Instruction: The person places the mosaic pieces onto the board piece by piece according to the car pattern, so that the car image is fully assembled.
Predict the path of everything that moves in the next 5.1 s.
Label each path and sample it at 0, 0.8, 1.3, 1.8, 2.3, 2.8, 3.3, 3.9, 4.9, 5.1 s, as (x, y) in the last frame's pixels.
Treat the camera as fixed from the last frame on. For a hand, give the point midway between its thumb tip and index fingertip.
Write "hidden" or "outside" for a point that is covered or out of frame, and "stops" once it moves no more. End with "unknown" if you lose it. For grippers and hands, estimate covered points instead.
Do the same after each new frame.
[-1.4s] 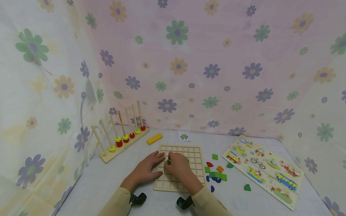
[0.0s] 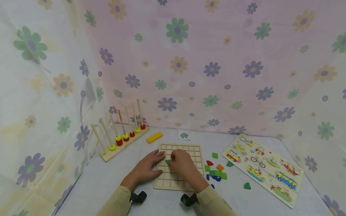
right hand: (173, 161) (171, 164) (171, 164) (169, 162) (171, 160) (172, 164) (170, 164) (173, 163) (214, 154) (217, 155)

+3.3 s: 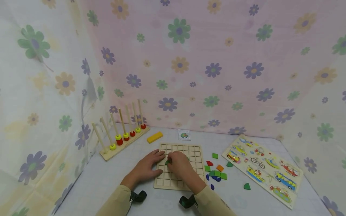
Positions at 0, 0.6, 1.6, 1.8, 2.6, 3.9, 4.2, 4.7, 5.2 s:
light green square tile: (215, 156) (215, 156) (215, 156) (215, 156) (215, 155) (204, 153) (201, 152) (193, 153) (186, 155)
right hand: (171, 164) (173, 163) (214, 155) (217, 155) (218, 157) (207, 155) (204, 154) (196, 156) (189, 157)

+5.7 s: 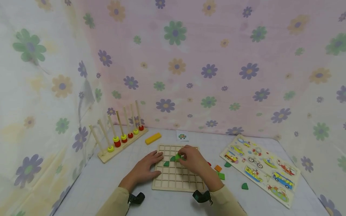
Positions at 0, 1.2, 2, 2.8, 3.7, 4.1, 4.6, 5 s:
light green square tile: (178, 157) (173, 162) stops
right hand: (180, 159) (175, 165) (175, 166) (179, 161) (202, 154) (214, 159) (221, 164) (222, 169)

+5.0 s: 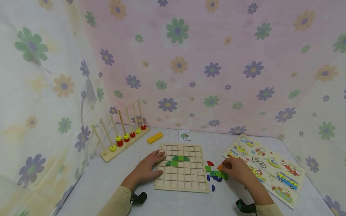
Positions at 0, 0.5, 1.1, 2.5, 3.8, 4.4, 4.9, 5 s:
orange square tile: (221, 167) (220, 166) (220, 165) (202, 157) (187, 159) (183, 162) stops
right hand: (225, 169) (224, 168) (222, 167) (205, 160) (189, 162) (185, 164) stops

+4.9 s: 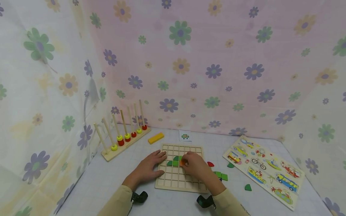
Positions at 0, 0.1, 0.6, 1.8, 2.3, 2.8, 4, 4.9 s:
right hand: (185, 165) (185, 165) (184, 166) (196, 158) (205, 157) (212, 161) (214, 166) (209, 161)

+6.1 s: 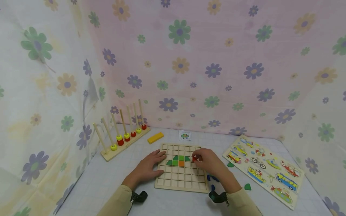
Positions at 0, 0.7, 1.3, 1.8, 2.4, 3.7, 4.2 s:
red quarter-circle tile: (195, 160) (189, 161) (188, 163) stops
right hand: (196, 161) (190, 163) (189, 165) (189, 165) (196, 162) (224, 157) (230, 159)

